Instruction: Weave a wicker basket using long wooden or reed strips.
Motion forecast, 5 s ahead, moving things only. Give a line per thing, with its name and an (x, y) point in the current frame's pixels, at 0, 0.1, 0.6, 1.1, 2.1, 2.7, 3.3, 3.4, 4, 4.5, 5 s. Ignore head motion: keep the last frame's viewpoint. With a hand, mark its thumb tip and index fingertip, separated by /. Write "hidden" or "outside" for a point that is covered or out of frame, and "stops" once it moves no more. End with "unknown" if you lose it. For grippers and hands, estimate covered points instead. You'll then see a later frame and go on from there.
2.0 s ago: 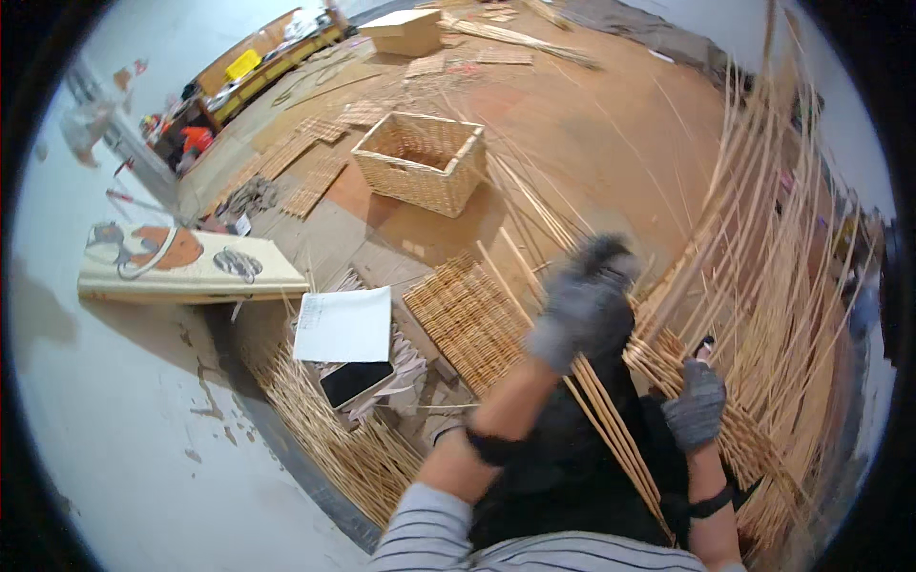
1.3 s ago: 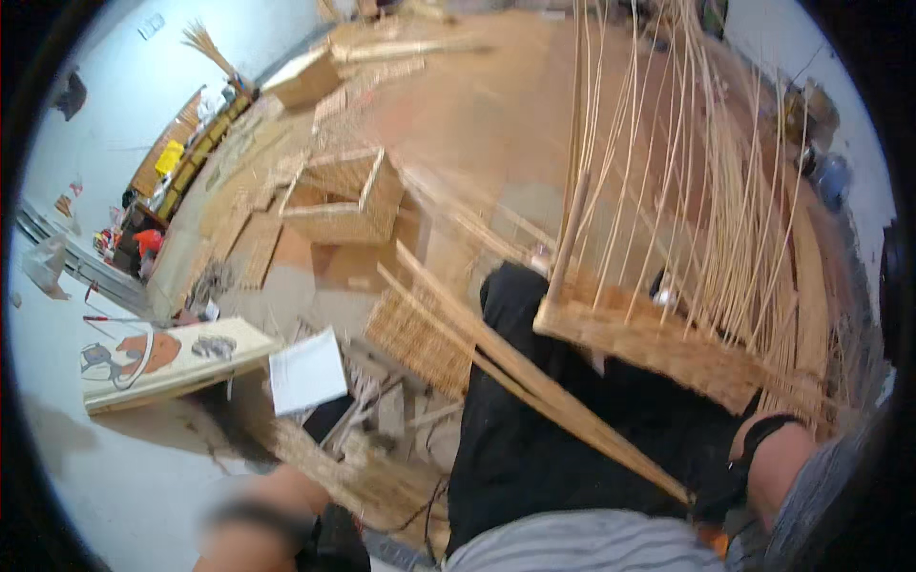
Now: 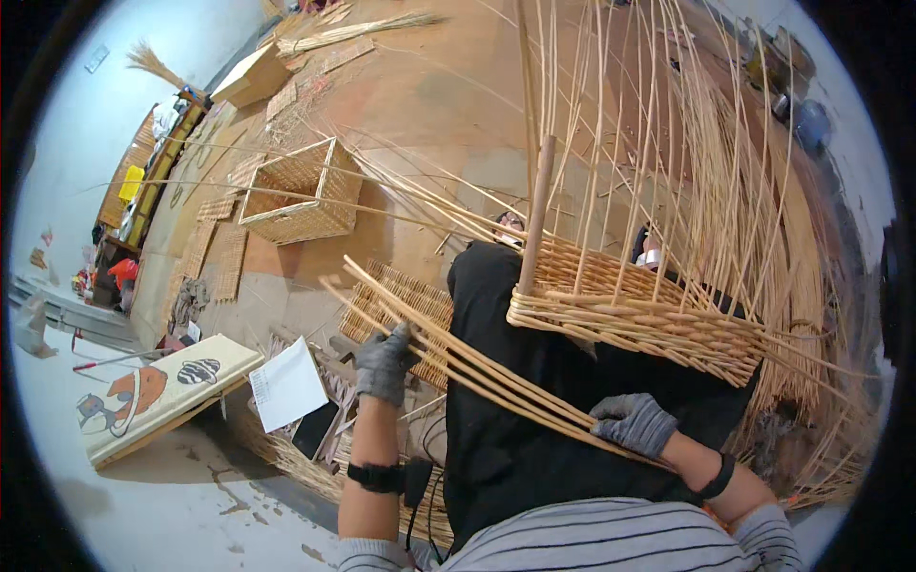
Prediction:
small bunch of reed strips: (487, 375) (476, 371) (463, 363) (449, 341) (449, 341) (441, 323) (554, 418) stops
single reed strip: hidden hidden hidden hidden hidden hidden (678, 371) (725, 428) (743, 306) (700, 314) (734, 320)
left hand: (401, 322)/(407, 330) (397, 328)/(401, 332) (406, 324)/(359, 305) (567, 247)/(577, 260) (583, 238)/(589, 260) (532, 330)/(531, 300) (549, 372)/(551, 363) (590, 428)/(603, 416) (523, 325)/(522, 296) (558, 286)/(559, 263) (592, 333)/(574, 332)
right hand: (595, 431)/(593, 421) (592, 432)/(590, 418) (581, 435)/(590, 429) (596, 355)/(622, 312) (579, 344)/(590, 291) (587, 421)/(594, 412) (644, 413)/(643, 390) (669, 453)/(655, 418) (787, 309)/(781, 307) (723, 305)/(715, 300) (737, 302)/(743, 302)

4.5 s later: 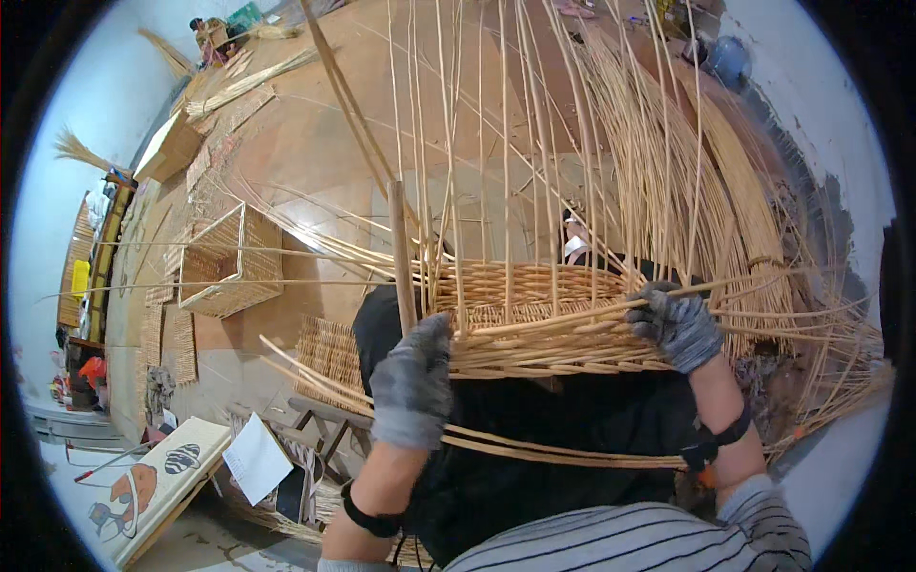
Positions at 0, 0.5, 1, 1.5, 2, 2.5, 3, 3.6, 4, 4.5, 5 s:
small bunch of reed strips: (494, 446) (494, 446) (494, 446) (494, 446) (494, 446) (494, 446) (494, 446) (494, 446) (494, 446) (506, 438) (424, 417)
single reed strip: (630, 305) (661, 316) (518, 206) (558, 223) (611, 275) (588, 187) (696, 273) (704, 231) (755, 298) hidden hidden
left hand: (449, 329)/(447, 303) (512, 356)/(497, 356) (500, 313)/(480, 330) (508, 305)/(474, 317) (500, 301)/(449, 309) (567, 300)/(539, 305) (571, 284)/(524, 285) (632, 300)/(603, 297) (634, 302)/(596, 292) (489, 442)/(492, 429) (486, 431)/(492, 430)
right hand: (654, 290)/(645, 285) (661, 296)/(669, 294) (519, 188)/(518, 142) (563, 173)/(558, 169) (605, 256)/(605, 263) (576, 192)/(583, 133) (683, 269)/(685, 255) (705, 201)/(706, 180) (765, 289)/(759, 263) (630, 449)/(607, 445) (568, 454)/(558, 435)

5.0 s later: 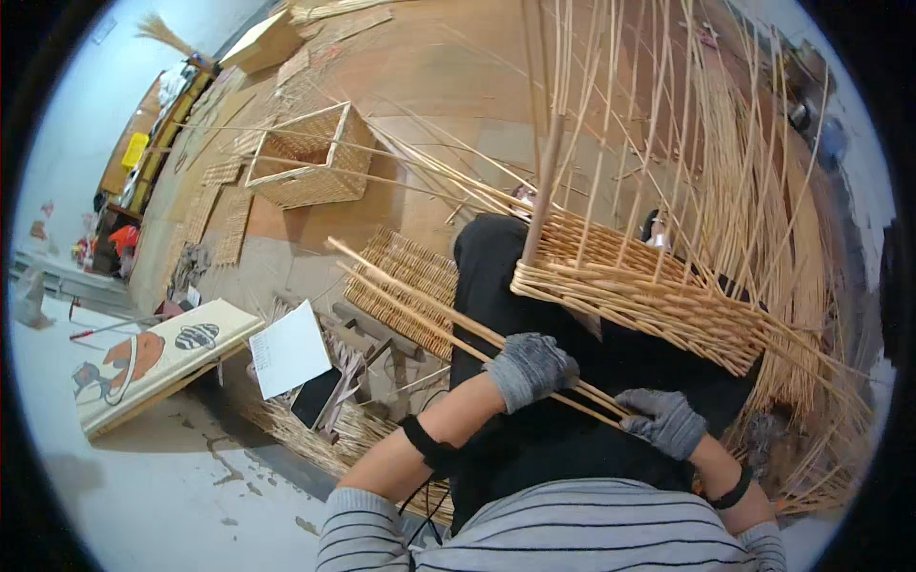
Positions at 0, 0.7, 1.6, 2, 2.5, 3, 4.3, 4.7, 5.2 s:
unfinished wicker basket: (637, 293) (637, 293) (637, 293) (637, 293) (620, 281) (621, 300) (624, 297) (616, 288) (625, 290)
small bunch of reed strips: (494, 350) (525, 334) (532, 379) stops
single reed strip: hidden hidden (673, 206) (743, 304) (686, 256) (681, 261) (724, 271) (633, 117) (756, 272)
left hand: (558, 378)/(563, 379) (518, 311)/(510, 278) (503, 258)/(513, 232) (519, 186)/(513, 178) (512, 189)/(506, 207) (530, 252)/(524, 276) (589, 293)/(567, 294) (585, 259)/(554, 278) (590, 238)/(568, 259)
right hand: (627, 421)/(623, 400) (605, 418)/(602, 395) (773, 314)/(795, 265) (715, 310)/(707, 312) (647, 256)/(629, 266) (637, 252)/(623, 266) (692, 268)/(701, 257) (600, 140)/(630, 89) (713, 261)/(708, 267)

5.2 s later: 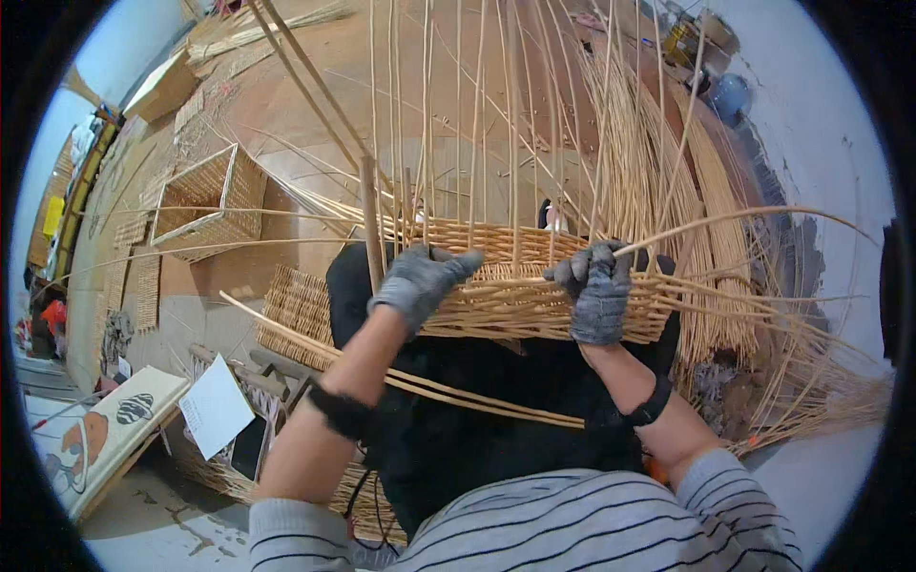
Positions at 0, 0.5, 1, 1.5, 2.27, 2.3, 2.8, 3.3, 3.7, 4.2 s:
single reed strip: (644, 243) (634, 250) (524, 128) (687, 271) (680, 267) (677, 256) (690, 235) (727, 264) (713, 219) (717, 269)
left hand: (462, 246)/(448, 269) (524, 280)/(505, 259) (521, 259)/(496, 271) (533, 249)/(504, 262) (594, 277)/(567, 271) (591, 276)/(563, 272) (579, 264)/(551, 268) (588, 252)/(537, 249) (636, 263)/(603, 267) (635, 297)/(612, 262)
right hand: (593, 243)/(589, 250) (596, 258)/(594, 262) (520, 144)/(524, 99) (694, 251)/(677, 259) (675, 246)/(680, 247) (676, 241)/(681, 238) (711, 226)/(697, 217) (690, 259)/(688, 266) (714, 198)/(717, 196) (732, 284)/(734, 270)

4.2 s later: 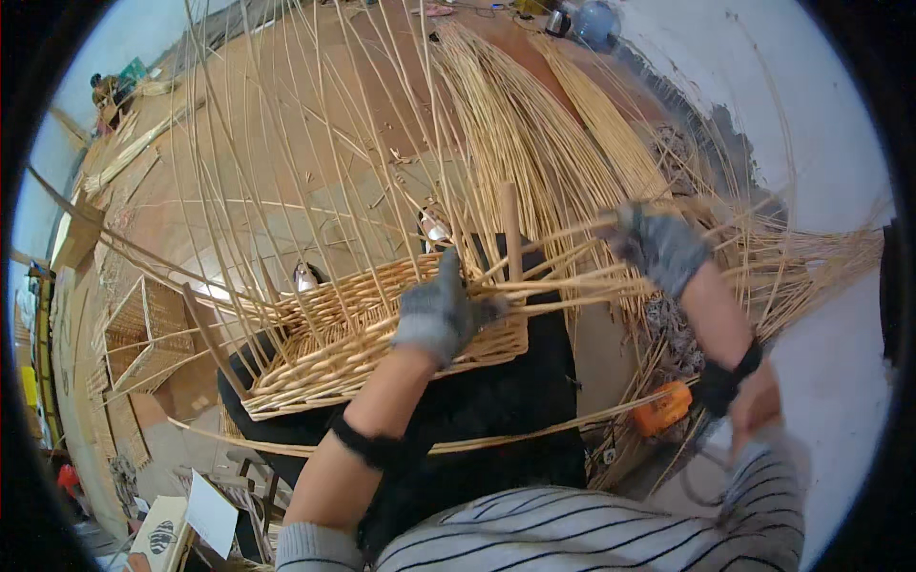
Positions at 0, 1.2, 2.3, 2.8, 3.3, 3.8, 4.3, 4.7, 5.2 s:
small bunch of reed strips: (444, 448) (444, 448) (444, 448) (444, 448) (444, 448) (444, 448) (444, 448) (294, 436) (297, 430)
single reed strip: (587, 226) (592, 256) hidden hidden hidden hidden hidden hidden hidden
left hand: (495, 300)/(461, 270) (506, 245)/(479, 244) (319, 291)/(316, 301) (314, 202)/(298, 175) (244, 354)/(260, 356) (245, 355)/(269, 355) (242, 364)/(258, 367) (178, 442)/(178, 439) (247, 423)/(239, 401)
right hand: (612, 236)/(610, 218) (629, 242)/(611, 248) (481, 298)/(498, 255) (500, 248)/(516, 243) (481, 319)/(511, 257) (357, 386)/(340, 295) (320, 408)/(301, 375) (406, 460)/(410, 438) (390, 463)/(403, 449)

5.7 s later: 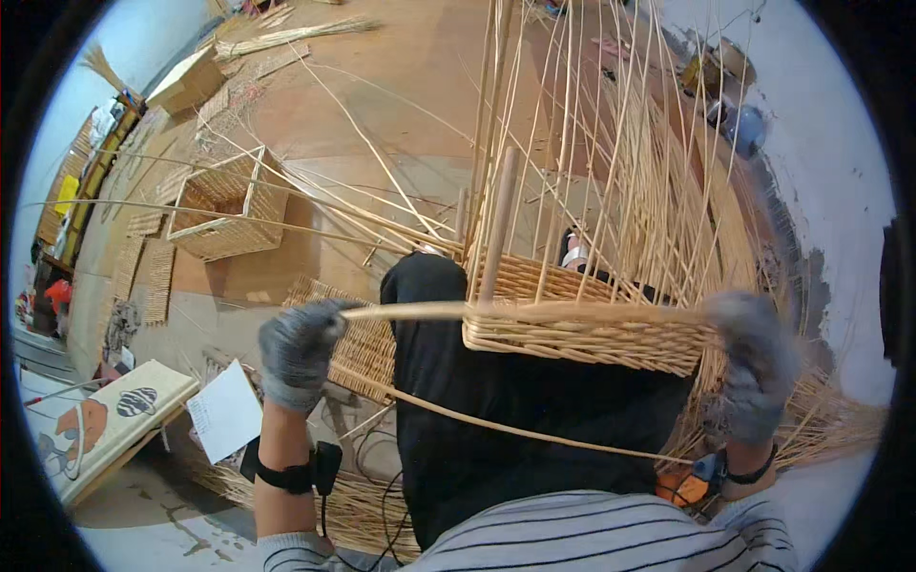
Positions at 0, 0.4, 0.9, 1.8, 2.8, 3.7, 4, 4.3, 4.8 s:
unfinished wicker basket: (587, 317) (587, 317) (576, 322) (589, 316) (563, 310) (571, 316) (573, 319) (558, 313) (573, 309)
single reed strip: (544, 312) (687, 380) (630, 318) (562, 388) (634, 272) (668, 270) (653, 213) (549, 191) (502, 143)
left hand: (345, 331)/(353, 305) (534, 420)/(541, 387) (477, 307)/(485, 279) (520, 256)/(521, 251) (507, 327)/(486, 312) (498, 324)/(482, 305) (486, 307)/(466, 299) (481, 312)/(461, 302) (477, 306)/(456, 305)
right hand: (671, 386)/(665, 362) (631, 414)/(612, 401) (607, 336)/(606, 320) (504, 390)/(495, 351) (629, 258)/(605, 269) (516, 307)/(542, 298) (498, 294)/(512, 283) (531, 173)/(535, 136) (493, 142)/(513, 123)

